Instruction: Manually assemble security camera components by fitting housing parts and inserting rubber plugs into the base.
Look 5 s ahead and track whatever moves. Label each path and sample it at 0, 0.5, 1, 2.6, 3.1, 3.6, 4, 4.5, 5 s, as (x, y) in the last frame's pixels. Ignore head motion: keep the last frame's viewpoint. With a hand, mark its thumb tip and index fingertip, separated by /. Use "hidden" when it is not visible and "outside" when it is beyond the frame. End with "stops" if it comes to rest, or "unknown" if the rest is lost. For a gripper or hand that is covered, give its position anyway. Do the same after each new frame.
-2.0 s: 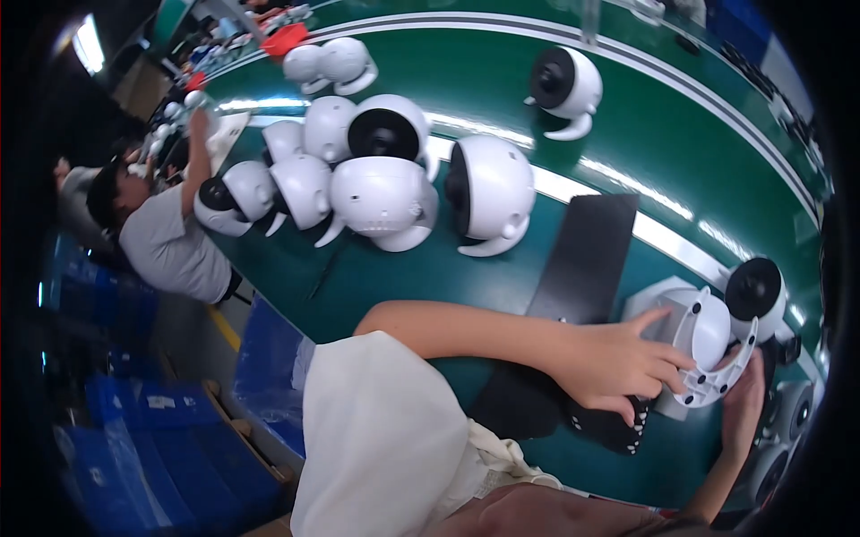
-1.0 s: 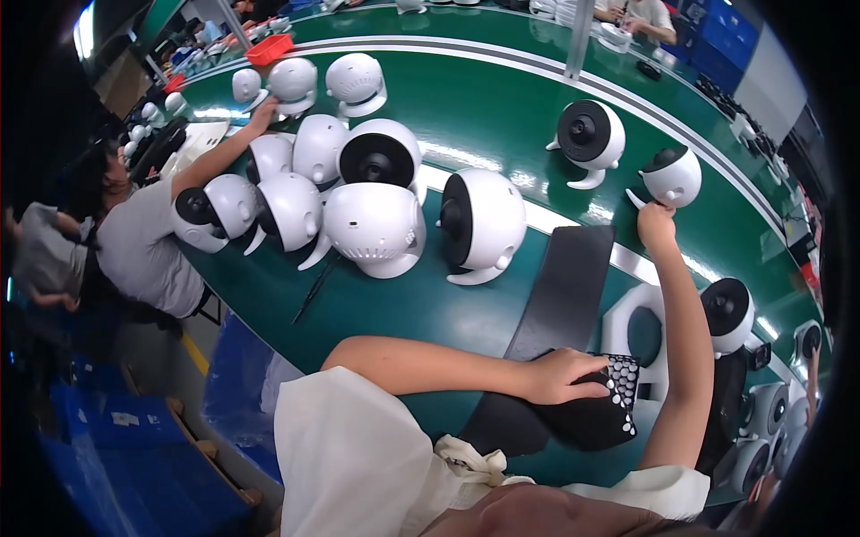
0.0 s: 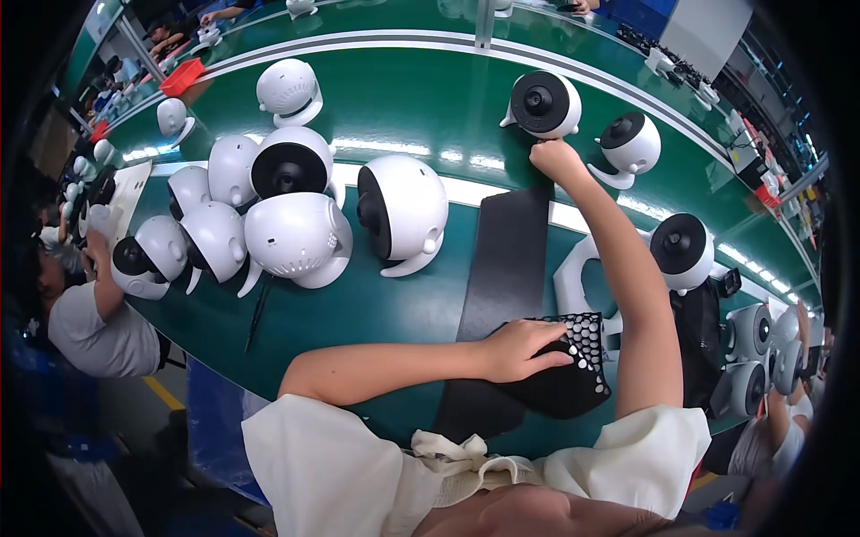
white round security camera: (544, 105) (570, 113) (571, 110) (643, 156) stops
white round security camera: (288, 90) (288, 90) (288, 90) (288, 90) (361, 73) (565, 187) (638, 280) (627, 280) (589, 279)
black sheet of rubber pads: (564, 368) (565, 367) (564, 368) (550, 376) (547, 374) (555, 371) (540, 409) (541, 352) (552, 347)
left hand: (565, 362)/(557, 345) (570, 361)/(558, 345) (569, 360)/(557, 344) (568, 357)/(570, 341) (567, 356)/(569, 341) (558, 359)/(552, 346) (557, 370)/(553, 363) (533, 289)/(544, 261) (542, 295)/(540, 255)
right hand: (544, 157)/(544, 155) (567, 117)/(565, 117) (564, 146)/(566, 142) (409, 107)/(377, 52) (433, 100)/(433, 36) (596, 241)/(625, 132) (622, 329)/(668, 263) (591, 323)/(635, 260) (574, 324)/(612, 251)

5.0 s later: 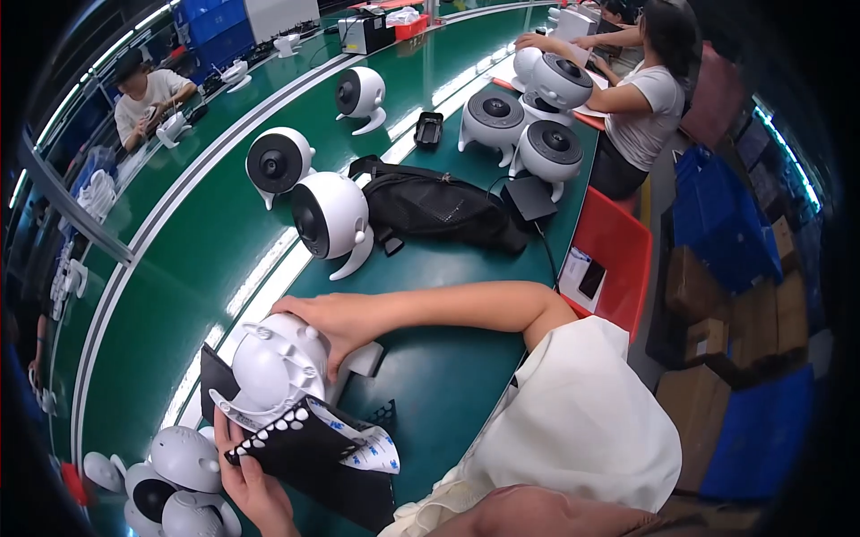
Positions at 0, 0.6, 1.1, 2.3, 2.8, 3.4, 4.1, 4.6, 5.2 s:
white round security camera: (275, 368) (280, 361) (285, 344) (285, 344) (294, 355) (301, 361) (303, 354) (295, 344) (300, 346)
black sheet of rubber pads: (309, 443) (301, 430) (279, 443) (330, 462) (382, 444) (376, 437) (381, 433) stops
small black rubber plug: hidden hidden hidden hidden (250, 363) (242, 400) stops
small black rubber plug: hidden hidden hidden hidden (202, 347) (202, 381) (208, 394) (211, 417) (180, 353)
left hand: (241, 453)/(230, 415) (250, 445)/(235, 425) (262, 441)/(232, 428) (283, 437)/(278, 428) (374, 454)/(339, 447) (374, 442)/(344, 428) (376, 442)/(345, 429) (379, 443)/(354, 418) (378, 441)/(347, 430)
right hand: (333, 377)/(276, 314) (337, 343)/(310, 315) (292, 437)/(256, 398) (278, 441)/(266, 430) (260, 365)/(224, 341) (249, 391)/(214, 370) (250, 394)/(215, 382) (269, 413)/(227, 414) (248, 403)/(196, 345)

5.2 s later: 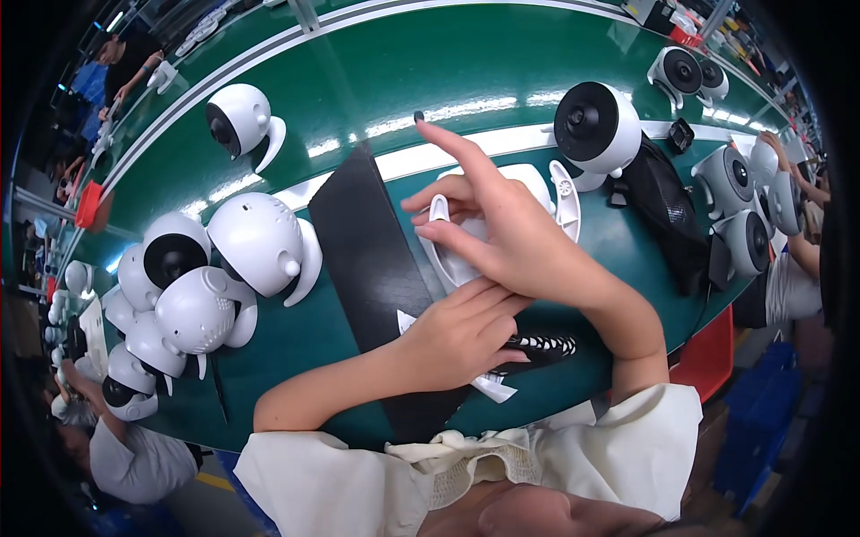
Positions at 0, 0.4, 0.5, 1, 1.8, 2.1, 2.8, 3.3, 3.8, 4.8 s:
black sheet of rubber pads: (531, 354) (525, 352) (526, 350) (533, 347) (535, 345) (518, 349) (479, 311) (469, 309) (481, 326) (491, 356)
small black rubber plug: (419, 117) (534, 162) (562, 176) (569, 189) (567, 184) stops
small black rubber plug: hidden hidden hidden hidden hidden hidden hidden hidden (511, 292) (472, 291)
small black rubber plug: hidden hidden hidden hidden hidden hidden hidden hidden (518, 284) (484, 262)
left hand: (515, 360)/(501, 330) (511, 358)/(497, 333) (512, 358)/(498, 333) (516, 355)/(500, 334) (516, 355)/(500, 335) (495, 347)/(479, 321) (468, 300)/(460, 275) (477, 301)/(452, 284) (489, 321)/(477, 295) (487, 386)/(464, 358)
right hand: (440, 230)/(432, 127) (531, 188)/(535, 149) (578, 177)/(580, 168) (579, 190)/(580, 184) (579, 173)/(599, 168) (649, 210)/(644, 191) (527, 306)/(539, 275) (522, 303)/(531, 287) (520, 306)/(524, 288) (494, 294)/(489, 258)

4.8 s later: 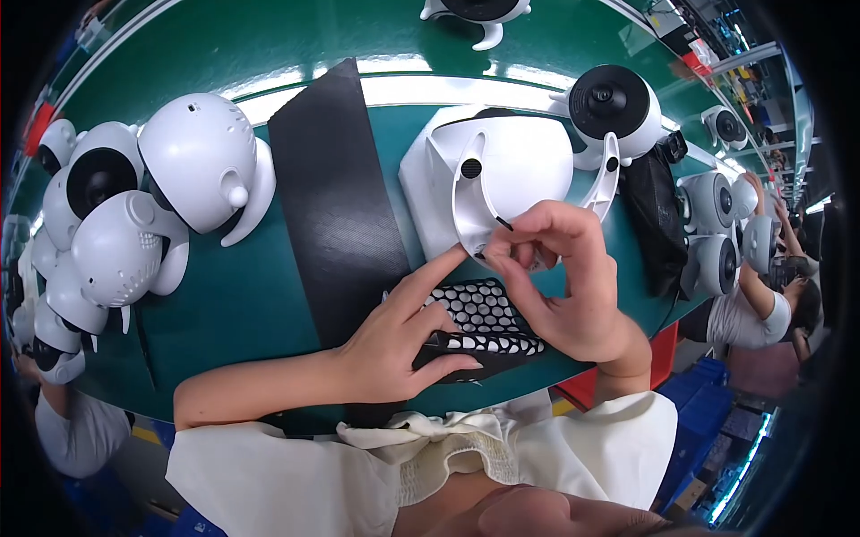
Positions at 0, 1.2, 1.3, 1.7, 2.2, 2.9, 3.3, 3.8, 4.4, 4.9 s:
white round security camera: (521, 175) (519, 166) (518, 163) (519, 164) (513, 165) (512, 168) (508, 167) stops
black sheet of rubber pads: (477, 333) (478, 331) (471, 326) (477, 339) (478, 337) (471, 335) (468, 334) (468, 332) (464, 332) (460, 330)
small black rubber plug: (480, 255) (489, 223) stops
small black rubber plug: (504, 223) (561, 126) (555, 200) (555, 219) (557, 217) (557, 222) (559, 222) (559, 224) (553, 225) (523, 185)
left hand: (468, 367)/(445, 332) (465, 336)/(446, 296) (460, 329)/(442, 289) (461, 354)/(443, 315) (457, 349)/(444, 312) (449, 346)/(432, 309) (448, 341)/(429, 309) (444, 345)/(430, 310) (442, 336)/(422, 305) (438, 332)/(424, 300)
right hand: (502, 262)/(521, 219) (539, 215)/(566, 148) (558, 215)/(573, 180) (562, 230)/(567, 218) (563, 228)/(565, 219) (559, 228)/(579, 202) (561, 224)/(571, 201) (555, 230)/(562, 202) (553, 230)/(560, 209) (585, 218)/(602, 208)

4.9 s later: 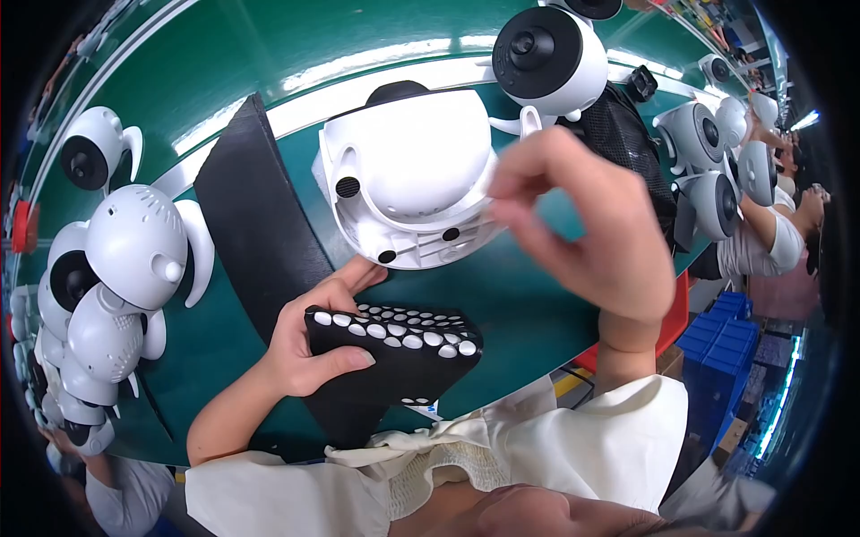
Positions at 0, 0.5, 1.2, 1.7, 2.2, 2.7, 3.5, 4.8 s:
white round security camera: (417, 169) (406, 150) (375, 166) (375, 166) (375, 166) (375, 166) (365, 173) (387, 169)
black sheet of rubber pads: (398, 354) (407, 379) (355, 368) (347, 378) (346, 372) (399, 373) (425, 379) (426, 370)
small black rubber plug: hidden hidden hidden hidden hidden hidden (417, 255) (443, 247)
small black rubber plug: hidden hidden hidden hidden hidden hidden (397, 196) (437, 196)
left hand: (373, 362)/(355, 330) (384, 390)/(377, 368) (338, 350)/(331, 329) (330, 354)/(319, 337) (311, 341)/(302, 326) (378, 359)/(368, 329) (412, 383)/(423, 353) (412, 373)/(422, 343)
right hand: (507, 208)/(523, 192) (519, 131)/(535, 200) (404, 363)/(414, 339) (431, 355)/(384, 336) (410, 344)/(388, 325) (471, 355)/(472, 340) (431, 246)/(417, 182) (453, 243)/(449, 183)

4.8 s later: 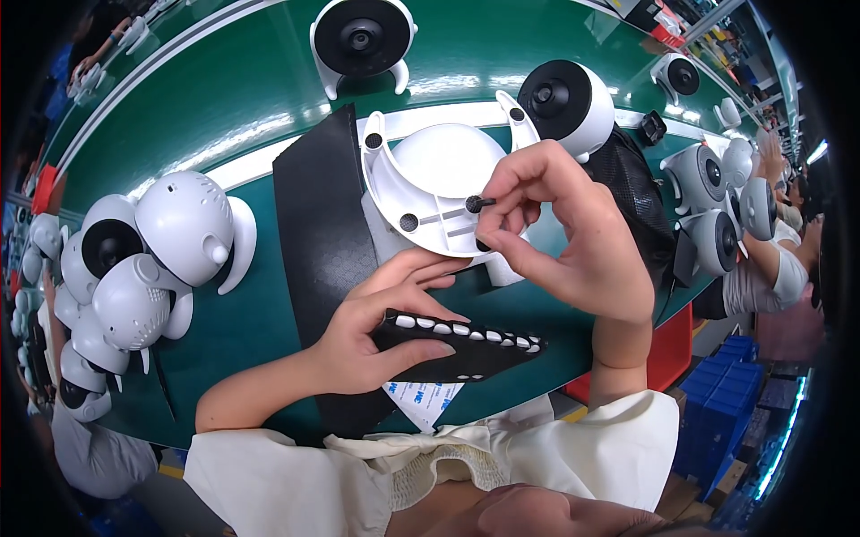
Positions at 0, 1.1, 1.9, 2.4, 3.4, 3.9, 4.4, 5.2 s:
white round security camera: (447, 180) (453, 175) (455, 175) (453, 176) (455, 183) (453, 177) (453, 176) (432, 5)
black sheet of rubber pads: (460, 349) (460, 349) (452, 328) (441, 309) (438, 306) (437, 305) (445, 305) (444, 321)
small black rubber plug: (486, 201) (559, 192) (535, 194) (533, 196) (526, 210) (525, 204) hidden hidden
left hand: (447, 353)/(460, 324) (435, 354)/(445, 334) (434, 328)/(425, 304) (425, 303)/(413, 279) unknown
right hand: (493, 240)/(496, 192) (575, 188)/(574, 183) (552, 188)/(552, 183) (552, 193)/(548, 181) (545, 221)/(547, 200) (551, 221)/(550, 203) (524, 180)/(500, 203) (399, 34)/(415, 36)

